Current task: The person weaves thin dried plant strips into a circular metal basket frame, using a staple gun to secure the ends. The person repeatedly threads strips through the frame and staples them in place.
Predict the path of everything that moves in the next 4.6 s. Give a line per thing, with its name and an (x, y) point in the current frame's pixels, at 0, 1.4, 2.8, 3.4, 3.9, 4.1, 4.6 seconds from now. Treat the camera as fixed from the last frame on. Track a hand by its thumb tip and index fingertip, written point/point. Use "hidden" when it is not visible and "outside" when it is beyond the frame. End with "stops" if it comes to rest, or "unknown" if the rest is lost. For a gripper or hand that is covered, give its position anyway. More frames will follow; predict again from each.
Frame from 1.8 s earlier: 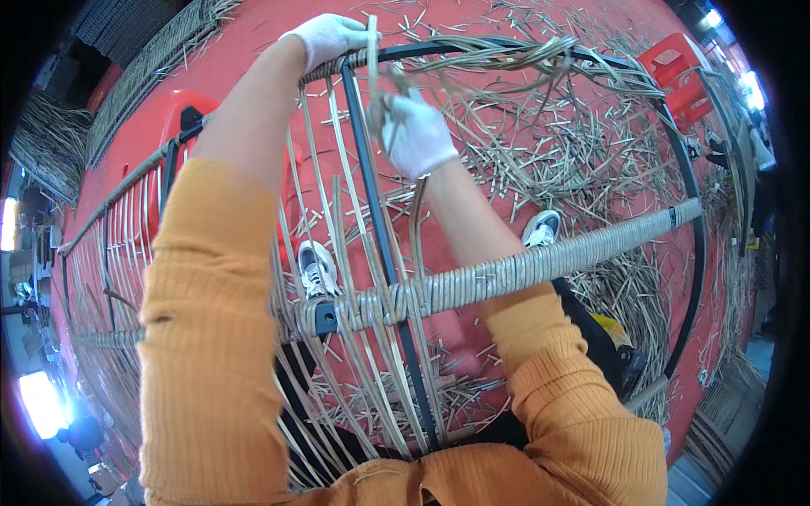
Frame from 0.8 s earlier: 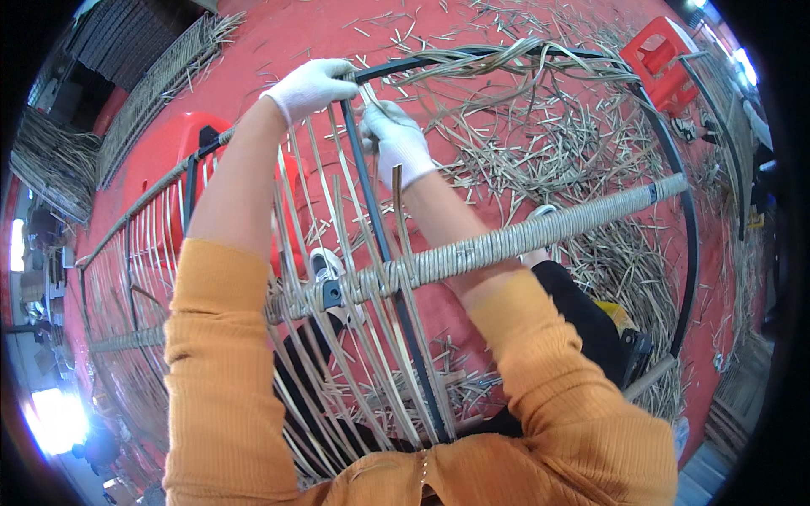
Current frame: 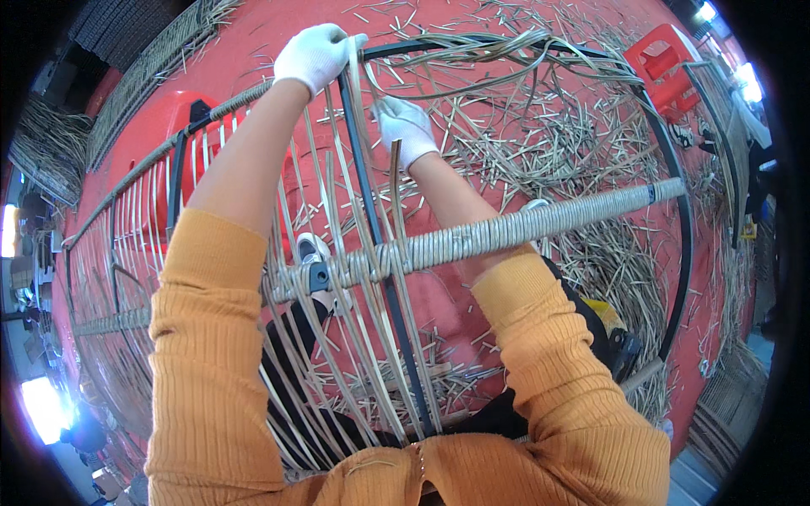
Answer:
metal basket frame with woven strips: (352, 269) (355, 258) (332, 257) (347, 265) (344, 249) (350, 240) (355, 241)
thin dried plant strip: (359, 89) (424, 253) (436, 336) (441, 327) (437, 317) (431, 314) (414, 342)
left hand: (364, 40)/(343, 46) (413, 142)/(419, 132) (406, 189)/(404, 162) (409, 221)/(397, 209) (429, 215)/(414, 210) (421, 215)/(414, 209) (425, 223)/(409, 214)
right hand: (372, 100)/(372, 109) (434, 307)/(431, 304) (467, 464)/(458, 471) (406, 150)/(404, 164) (438, 236)/(433, 232) (430, 253)/(429, 248) (692, 329)/(699, 320)

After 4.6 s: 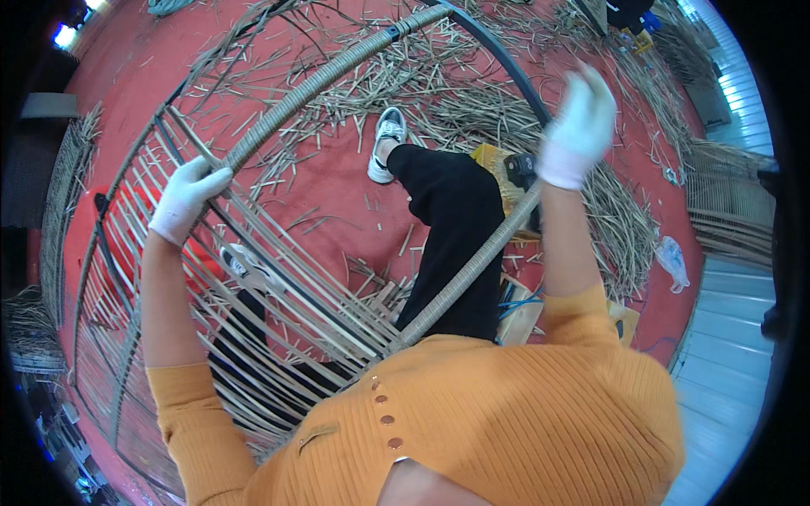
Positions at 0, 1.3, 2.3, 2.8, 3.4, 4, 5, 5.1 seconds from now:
metal basket frame with woven strips: (196, 202) (203, 220) (201, 202) (197, 207) (240, 237) (234, 250) (241, 243) (240, 244)
black pneumatic staple gun: (524, 180) (226, 120) (629, 181) (531, 179) stops
thin dried plant strip: (310, 266) (313, 237) (317, 264) (303, 258) (268, 215) stops
thin dried plant strip: hidden hidden hidden hidden (227, 111) (185, 109) (211, 129) (198, 116)
left hand: (229, 166)/(229, 171) (232, 143)/(232, 143) (207, 147)/(213, 149) (204, 166)/(209, 167) (172, 89)/(172, 95) (176, 100)/(175, 90) (178, 92)/(181, 95) (178, 93)/(182, 97)
right hand: (543, 100)/(549, 90) (273, 139)/(283, 133) (621, 192)/(623, 195) (555, 177)/(557, 168) (253, 145)/(244, 139) (190, 111)/(192, 126) (307, 179)/(306, 172) (241, 125)/(241, 120)

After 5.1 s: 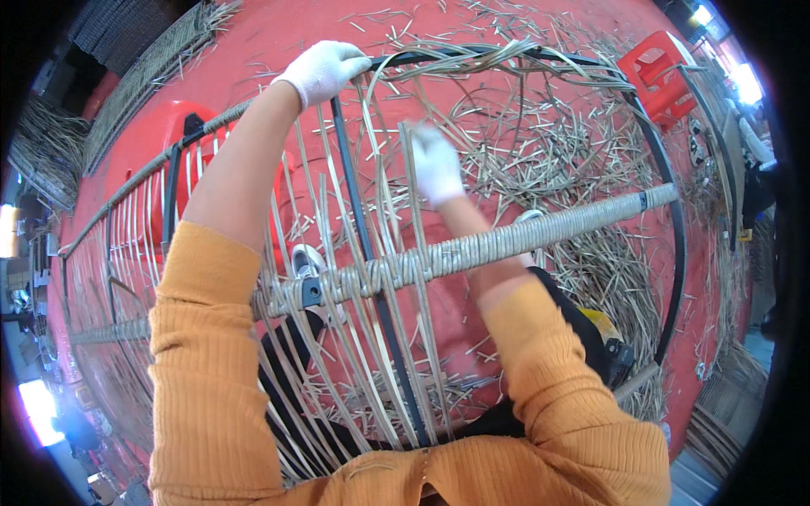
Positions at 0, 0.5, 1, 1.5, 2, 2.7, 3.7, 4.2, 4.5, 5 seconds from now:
metal basket frame with woven strips: (342, 285) (340, 292) (339, 286) (340, 286) (342, 287) (343, 265) (351, 283) (332, 305) (341, 273) (345, 278)
thin dried plant strip: (373, 108) (378, 42) (416, 177) (377, 94) (371, 82) (419, 127) (456, 377) (451, 373) (459, 430) (458, 371)
left hand: (366, 63)/(364, 69) (368, 55)/(363, 53) (366, 66)/(370, 63) (366, 72)/(367, 65) (373, 71)/(373, 55) (368, 44)/(370, 39) (491, 346)/(489, 331) (426, 245)/(425, 220) (419, 227)/(412, 202) (421, 242)/(409, 226)
right hand: (410, 148)/(408, 139) (392, 79)/(386, 73) (447, 304)/(449, 304) (390, 93)/(389, 91) (389, 74)/(370, 82) (414, 187)/(414, 192) (472, 436)/(464, 432) (465, 448)/(456, 448) (477, 483)/(468, 487) (442, 184)/(439, 198)

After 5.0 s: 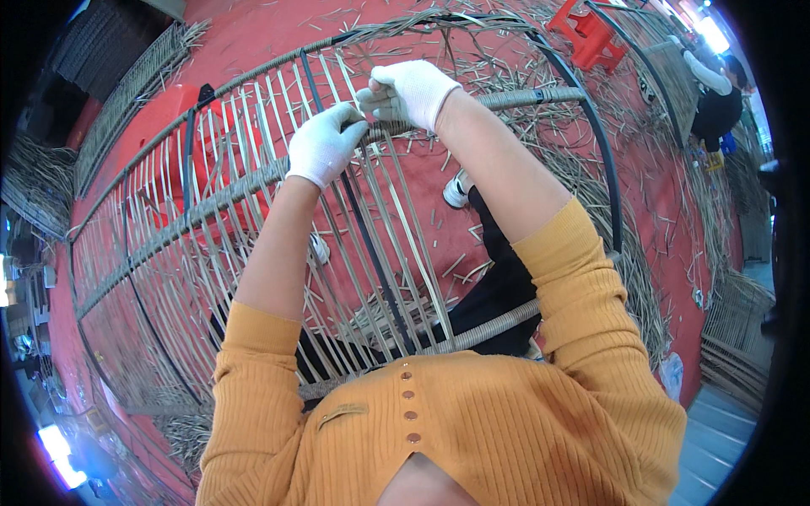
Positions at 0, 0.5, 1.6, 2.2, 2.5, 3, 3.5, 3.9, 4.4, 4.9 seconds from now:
metal basket frame with woven strips: (316, 154) (321, 151) (309, 142) (306, 148) (312, 149) (314, 150) (319, 154) (317, 150) (321, 136) (305, 159)
black pneumatic staple gun: (586, 253) (586, 253) (586, 253) (597, 243) (665, 243) (440, 78) (412, 71) (462, 92) (650, 253) (589, 243)
thin dried plant strip: (415, 228) (414, 232) (392, 239) (402, 233) (414, 223) (430, 222) (438, 216) (428, 221) (403, 239) (406, 226)
left hand: (365, 125)/(358, 122) (380, 123)/(372, 121) (370, 128)/(360, 125) (364, 108)/(363, 109) (373, 101)/(366, 103) (374, 100)/(372, 103) (376, 98)/(372, 100) (370, 94)/(369, 98) (364, 104)/(353, 108) (315, 86)/(316, 82)
right hand: (367, 77)/(368, 87) (359, 78)/(357, 90) (653, 205)/(652, 202) (592, 257)/(599, 256) (660, 247)/(659, 256) (458, 104)/(473, 113) (431, 95)/(423, 98) (473, 118)/(489, 131) (634, 261)/(637, 258) (639, 227)/(643, 220)

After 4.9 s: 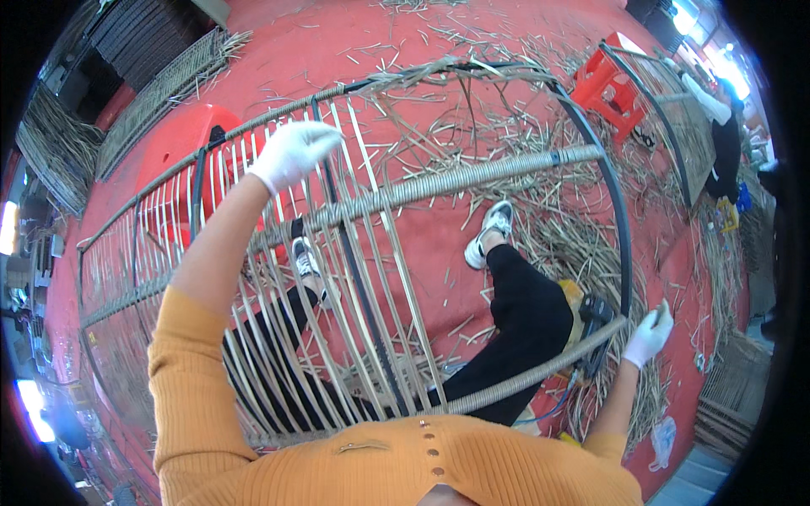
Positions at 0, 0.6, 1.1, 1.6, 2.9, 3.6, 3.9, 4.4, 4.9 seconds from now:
metal basket frame with woven strips: (323, 220) (325, 266) (320, 260) (315, 271) (322, 207) (314, 205) (315, 209) (326, 213) (326, 218)
thin dried plant strip: hidden (362, 99) (357, 96) (366, 110) (427, 286) (433, 323) (433, 346) (435, 304) (433, 312)
left hand: (339, 145)/(341, 139) (352, 93)/(343, 101) (349, 90)/(351, 80) (356, 86)/(349, 85) (443, 352)/(440, 349) (389, 176)/(389, 167) (393, 177)/(390, 165) (391, 187)/(387, 178) (413, 193)/(400, 182)
right hand: (646, 310)/(651, 302) (359, 104)/(357, 101) (364, 102)/(355, 111) (356, 99)/(353, 103) (493, 396)/(483, 392) (449, 403)/(440, 407) (462, 416)/(456, 425) (395, 140)/(394, 154) (400, 139)/(391, 149)

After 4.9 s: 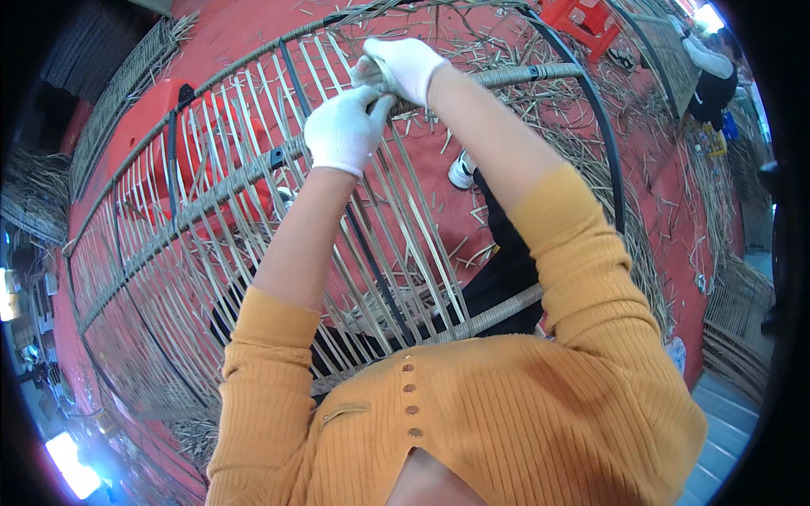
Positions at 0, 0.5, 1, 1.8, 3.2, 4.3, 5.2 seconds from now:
metal basket frame with woven strips: (304, 145) (306, 144) (285, 143) (291, 154) (294, 149) (295, 196) (295, 200)
black pneumatic staple gun: (594, 228) (594, 228) (594, 228) (675, 196) (672, 232) hidden hidden
thin dried plant strip: (430, 221) (433, 227) (406, 237) (424, 205) (419, 228) (407, 198) (407, 198)
left hand: (389, 101)/(375, 95) (391, 110)/(391, 113) (371, 109)/(361, 118) (379, 89)/(376, 90) (371, 89)/(361, 94) (324, 42)/(299, 34) (312, 29)/(305, 21)
right hand: (368, 53)/(361, 65) (381, 82)/(390, 89) (651, 204)/(653, 207) (668, 197)/(669, 202) (670, 230)/(670, 238) (360, 24)/outside (379, 145)/(375, 144)

